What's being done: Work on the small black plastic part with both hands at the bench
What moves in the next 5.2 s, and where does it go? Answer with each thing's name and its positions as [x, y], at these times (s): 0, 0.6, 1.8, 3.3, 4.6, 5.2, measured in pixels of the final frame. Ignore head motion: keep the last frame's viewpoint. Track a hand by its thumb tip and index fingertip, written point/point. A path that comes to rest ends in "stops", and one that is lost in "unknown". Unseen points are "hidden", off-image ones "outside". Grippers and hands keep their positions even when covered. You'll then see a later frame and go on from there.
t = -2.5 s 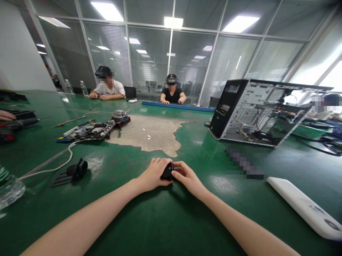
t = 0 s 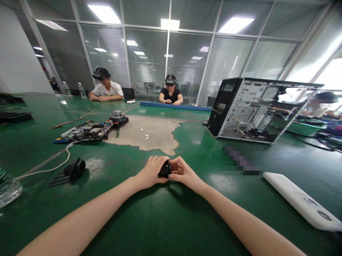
right hand: [170, 176]/[172, 166] [170, 176]/[172, 165] [170, 174]/[172, 166] [171, 170]/[171, 163] stops

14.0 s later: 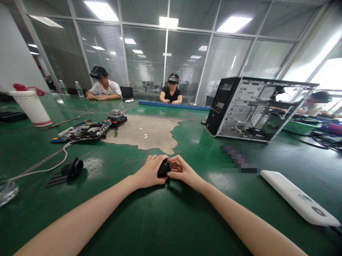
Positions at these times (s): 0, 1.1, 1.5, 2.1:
right hand: [169, 175]/[170, 163] [169, 171]/[170, 162] stops

